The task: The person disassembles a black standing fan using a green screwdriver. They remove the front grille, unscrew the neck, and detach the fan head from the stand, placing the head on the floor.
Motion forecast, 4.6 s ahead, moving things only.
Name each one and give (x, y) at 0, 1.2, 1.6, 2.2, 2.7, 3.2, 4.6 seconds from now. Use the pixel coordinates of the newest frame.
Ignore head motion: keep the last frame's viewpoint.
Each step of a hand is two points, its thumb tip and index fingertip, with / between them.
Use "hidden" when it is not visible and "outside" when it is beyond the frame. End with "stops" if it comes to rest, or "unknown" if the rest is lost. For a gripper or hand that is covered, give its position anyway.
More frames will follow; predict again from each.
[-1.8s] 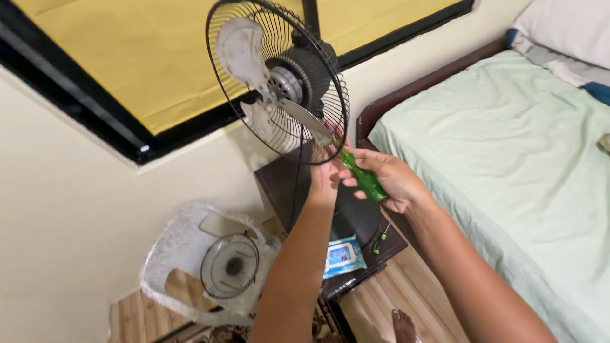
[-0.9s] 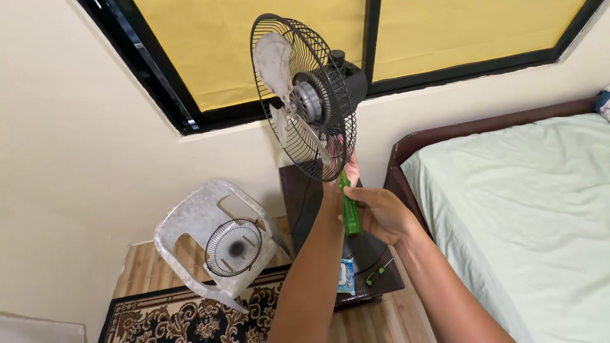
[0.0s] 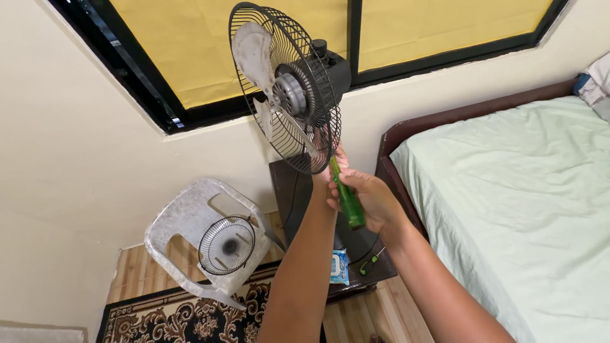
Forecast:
black standing fan: (305, 107) (306, 110) (300, 113) (295, 129) (299, 116) (289, 116) (288, 112)
long green screwdriver: (345, 192) (359, 199) (369, 201) (367, 223) (342, 220) hidden (360, 255)
left hand: (318, 138)/(320, 131) (315, 140)/(320, 137) (316, 138)/(323, 136) (311, 138)/(319, 137) (313, 138)/(324, 139) (312, 138)/(311, 132) (312, 148)/(307, 139)
right hand: (345, 172)/(334, 176) (347, 184)/(342, 175) (354, 186)/(348, 176) (362, 215)/(360, 214) (334, 219)/(335, 212) (312, 191)/(313, 189) (338, 212)/(349, 206)

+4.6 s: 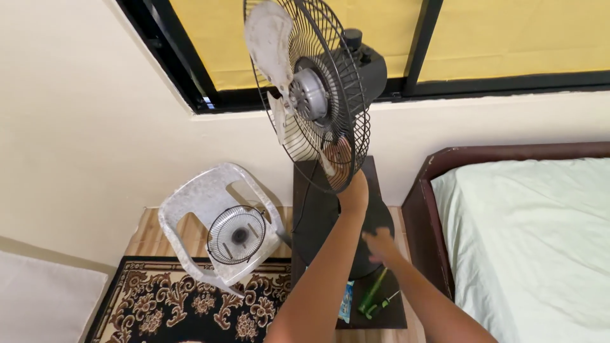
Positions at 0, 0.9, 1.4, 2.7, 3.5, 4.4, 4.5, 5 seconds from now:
black standing fan: (329, 110) (327, 111) (331, 109) (339, 110) (338, 113) (348, 111) stops
left hand: (348, 158)/(344, 147) (339, 182)/(308, 157) (352, 181)/(312, 164) (353, 166)/(338, 151) (354, 172)/(340, 155) (372, 95)/(327, 77) (373, 96)/(338, 83) (370, 98)/(344, 87)
right hand: (364, 232)/(379, 229) (349, 141)/(335, 144) (348, 140)/(334, 142) (348, 139)/(331, 144) (345, 137)/(335, 142) stops

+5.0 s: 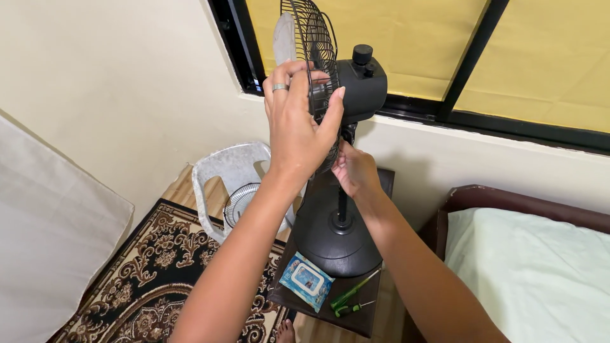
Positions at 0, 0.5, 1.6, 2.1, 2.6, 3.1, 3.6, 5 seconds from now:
black standing fan: (341, 110) (344, 111) (347, 114) (348, 113) (343, 115) (344, 118) (344, 115) (325, 114)
left hand: (340, 96)/(321, 81) (331, 94)/(325, 75) (331, 93)/(331, 74) (329, 91)/(332, 74) (327, 89)/(330, 73) (324, 92)/(329, 77) (325, 97)/(331, 81) (306, 92)/(309, 75)
right hand: (339, 138)/(333, 139) (344, 139)/(336, 142) (349, 140)/(336, 146) (353, 140)/(346, 150) (342, 147)/(337, 154) (340, 148)/(333, 153) (339, 148)/(332, 153) (334, 145)/(324, 143)

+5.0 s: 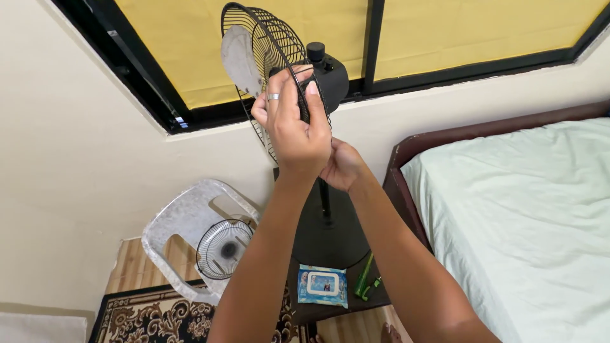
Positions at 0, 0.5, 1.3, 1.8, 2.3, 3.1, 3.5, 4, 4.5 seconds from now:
left hand: (312, 88)/(309, 73) (312, 85)/(310, 68) (314, 85)/(314, 71) (314, 85)/(314, 72) (315, 85)/(316, 71) (313, 89)/(312, 74) (310, 86)/(309, 73) (309, 85)/(309, 70) (320, 204)/(325, 204)
right hand: (319, 138)/(308, 140) (316, 141)/(311, 148) (325, 139)/(315, 141) (325, 137)/(317, 145) (324, 136)/(315, 139) (318, 140)/(310, 147) (322, 140)/(313, 141) (314, 140)/(310, 149) (337, 115)/(366, 74)

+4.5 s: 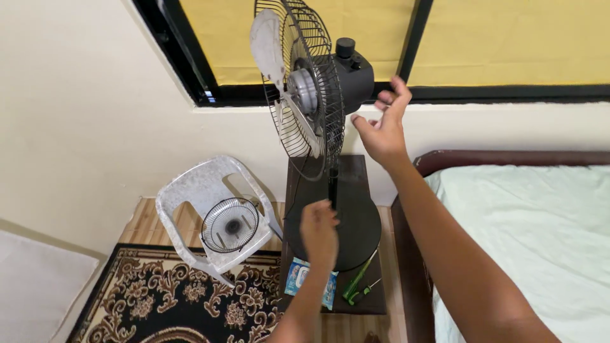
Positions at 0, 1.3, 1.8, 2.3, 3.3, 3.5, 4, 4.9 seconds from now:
black standing fan: (329, 110) (330, 106) (329, 107) (322, 103) (335, 106) (329, 104) (336, 105) (337, 188)
left hand: (321, 202)/(326, 203) (333, 143)/(340, 147) (330, 141)/(334, 144) (334, 159)/(338, 170) (350, 162)/(346, 156) (348, 159)/(344, 156) (361, 163)/(346, 152) (194, 216)/(189, 207)
right hand: (355, 118)/(393, 83) (349, 123)/(343, 65) (346, 121)/(341, 64) (342, 118)/(337, 73) (356, 123)/(331, 84) (353, 123)/(331, 76) (365, 125)/(333, 65) (243, 245)/(252, 231)

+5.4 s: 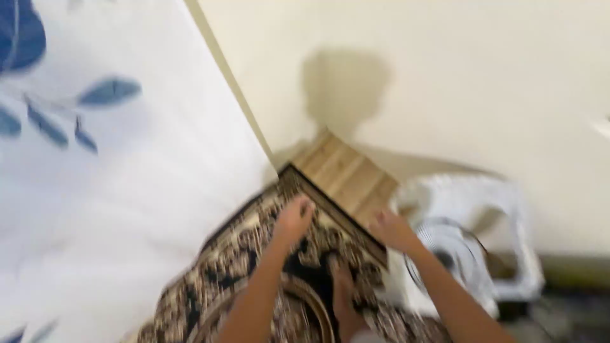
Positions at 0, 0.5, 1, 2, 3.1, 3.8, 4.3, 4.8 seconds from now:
left hand: (314, 200)/(307, 193) (283, 155)/(285, 149) (278, 175)/(280, 172) (477, 272)/(481, 269) outside outside outside outside
right hand: (368, 220)/(374, 207) (303, 143)/(308, 140) (302, 157)/(306, 155) (489, 281)/(486, 277) outside outside unknown

